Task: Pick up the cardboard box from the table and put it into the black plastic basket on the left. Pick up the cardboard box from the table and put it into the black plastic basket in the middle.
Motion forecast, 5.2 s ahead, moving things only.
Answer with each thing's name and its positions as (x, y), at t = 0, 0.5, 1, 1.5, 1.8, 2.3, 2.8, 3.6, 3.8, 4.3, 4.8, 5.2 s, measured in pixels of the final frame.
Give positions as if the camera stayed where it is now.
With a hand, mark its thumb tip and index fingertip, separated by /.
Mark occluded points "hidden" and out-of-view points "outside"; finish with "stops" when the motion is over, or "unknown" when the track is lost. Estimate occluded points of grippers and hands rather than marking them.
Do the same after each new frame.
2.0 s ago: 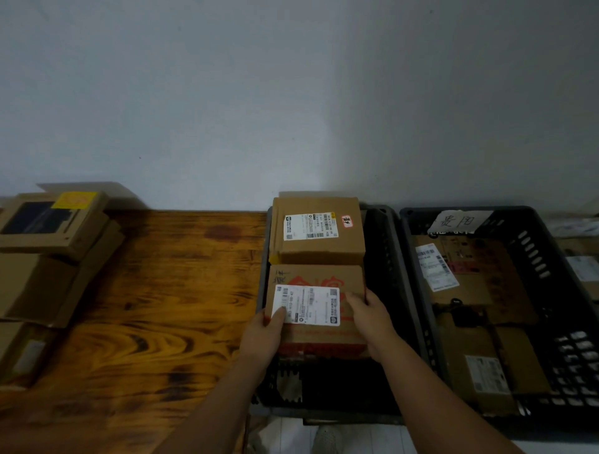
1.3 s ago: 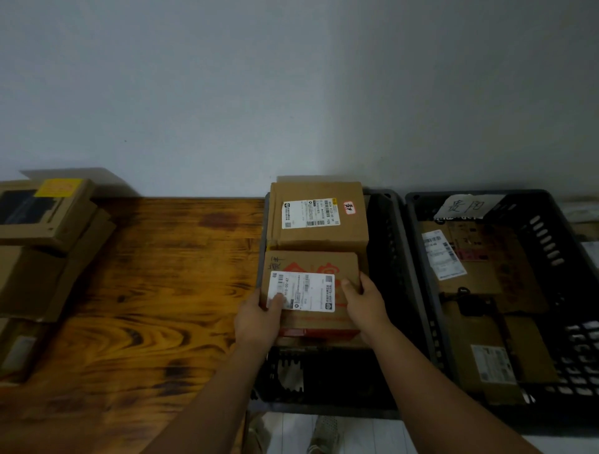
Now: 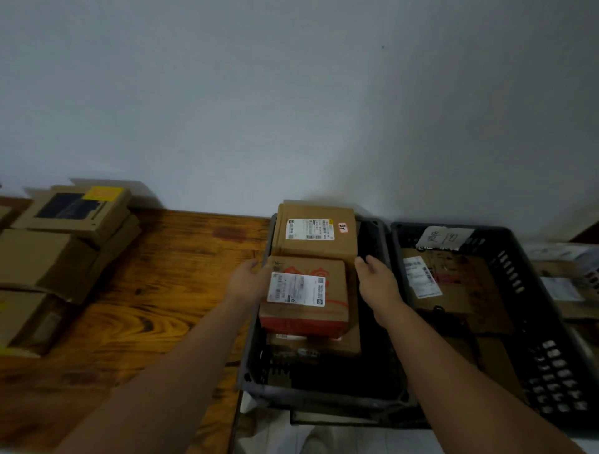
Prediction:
left hand: (270, 263)/(251, 259) (138, 247)/(131, 232) outside outside outside outside outside outside outside outside outside outside
right hand: (361, 258)/(367, 258) (203, 221)/(230, 208) outside outside outside outside outside outside outside outside outside outside

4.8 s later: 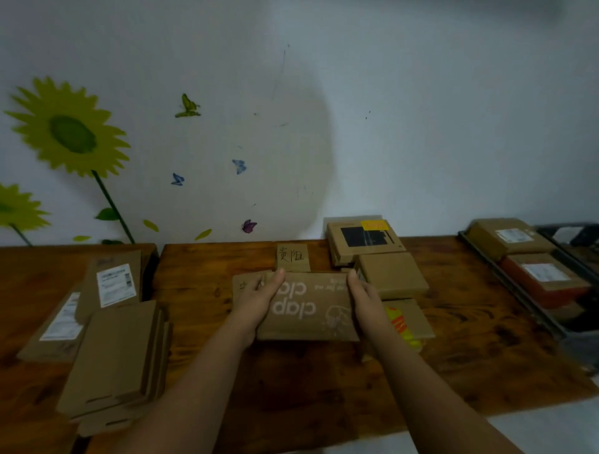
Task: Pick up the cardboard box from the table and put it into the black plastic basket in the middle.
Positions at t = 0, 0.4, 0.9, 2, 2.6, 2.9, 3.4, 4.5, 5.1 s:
cardboard box with white "clap" lettering: (308, 306) (322, 279) (326, 263) (342, 231) (336, 258) (335, 260) (333, 259) (340, 278) (576, 339)
left hand: (288, 268)/(278, 280) (302, 248)/(283, 237) (295, 239)/(308, 253) (315, 246)/(305, 248) (351, 253)/(308, 220) (343, 260)/(311, 222) (338, 258)/(312, 222) (332, 264)/(335, 259) outside/(563, 324)
right hand: (347, 266)/(343, 285) (357, 244)/(371, 236) (362, 244)/(379, 220) (346, 242)/(354, 224) (349, 269)/(342, 236) (349, 270)/(343, 233) (344, 270)/(339, 235) (346, 287)/(357, 265) outside

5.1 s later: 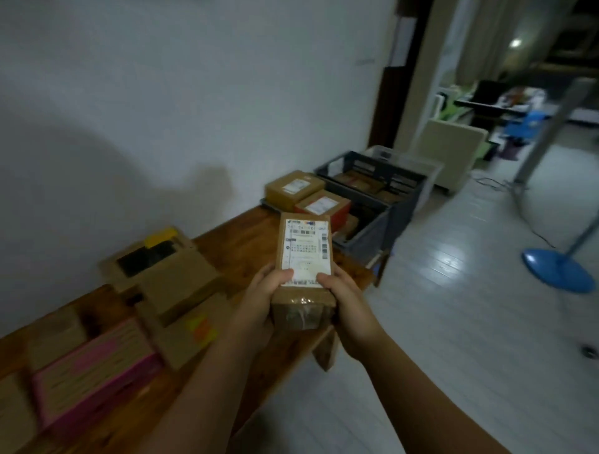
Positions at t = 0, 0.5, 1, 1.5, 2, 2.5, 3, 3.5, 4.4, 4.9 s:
cardboard box with white "clap" lettering: (305, 269) (424, 231) (453, 189) (460, 159) (431, 152) (400, 159) (387, 167) (382, 190) (376, 194) (385, 184)
left hand: (300, 277)/(291, 263) (425, 232)/(410, 224) (452, 185)/(439, 185) (458, 161)/(443, 160) (433, 154)/(416, 157) (405, 159)/(383, 164) (402, 167)/(376, 170) (385, 190)/(373, 198) (381, 195)/(369, 198) (375, 185)/(365, 191)
right hand: (316, 279)/(313, 263) (443, 235)/(429, 236) (470, 184)/(457, 190) (473, 157)/(461, 163) (440, 148)/(428, 154) (399, 152)/(394, 158) (387, 174)/(380, 174) (383, 188)/(377, 194) (377, 196)/(371, 198) (378, 182)/(376, 187)

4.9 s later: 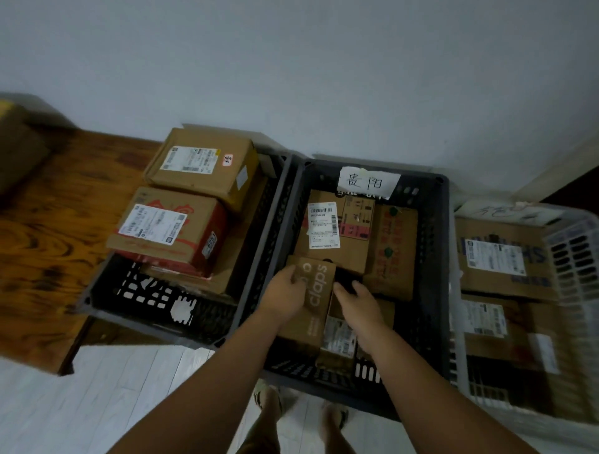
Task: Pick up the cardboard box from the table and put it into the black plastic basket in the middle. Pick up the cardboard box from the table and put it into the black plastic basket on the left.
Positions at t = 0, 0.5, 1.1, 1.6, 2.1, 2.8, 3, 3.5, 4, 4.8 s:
cardboard box with white "clap" lettering: (307, 300) (298, 318) hidden hidden hidden hidden hidden hidden hidden hidden
left hand: (300, 279)/(290, 264) (221, 253)/(216, 235) outside outside outside outside outside outside outside outside
right hand: (337, 280)/(355, 278) (260, 231)/(291, 216) outside outside outside outside outside outside outside outside

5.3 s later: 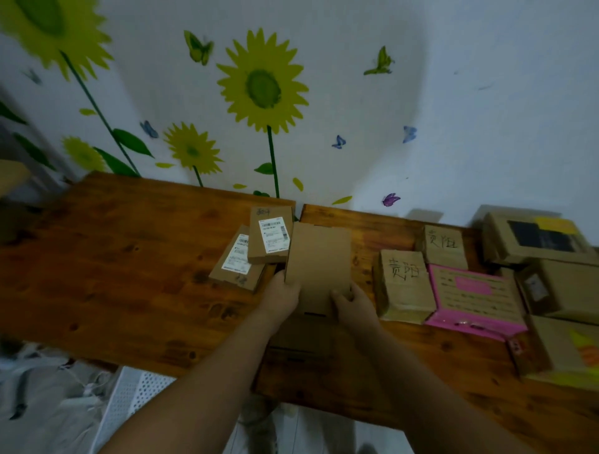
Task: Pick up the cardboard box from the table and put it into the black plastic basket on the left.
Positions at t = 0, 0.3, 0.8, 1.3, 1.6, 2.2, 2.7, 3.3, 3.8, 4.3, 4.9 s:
flat cardboard box with label and handwriting: (318, 268) (333, 263) (324, 272) (346, 259) (350, 251) (355, 251) (371, 212) (343, 206) (365, 220) (387, 225) (448, 241)
left hand: (297, 279)/(296, 272) (312, 272)/(310, 263) (307, 295)/(303, 274) (317, 232)/(327, 246) (325, 259)/(326, 244) (318, 262)/(324, 233) (326, 230)/(317, 230) (319, 198)/(308, 183) (339, 201)/(337, 193) (351, 198)/(363, 211) (420, 210)/(440, 229)
right hand: (335, 289)/(344, 279) (353, 284)/(360, 273) (350, 303)/(354, 277) (391, 273)/(380, 256) (402, 266)/(410, 229) (404, 222)/(394, 227) (417, 227)/(416, 219) (397, 230)/(387, 231) (414, 203)/(386, 218) (443, 211)/(406, 224) (510, 231)/(476, 242)

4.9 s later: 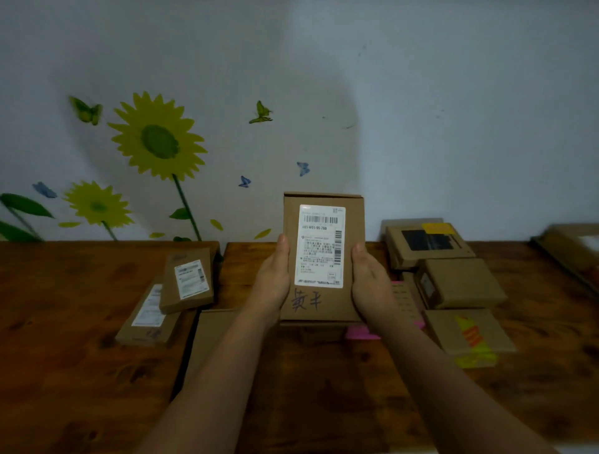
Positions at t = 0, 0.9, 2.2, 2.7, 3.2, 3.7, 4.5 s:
flat cardboard box with label and handwriting: (323, 259) (492, 334) outside outside outside outside outside
left hand: (286, 236)/(310, 250) (457, 278)/(473, 312) outside outside outside outside outside
right hand: (359, 243)/(337, 257) (567, 350)/(512, 344) outside outside outside outside outside

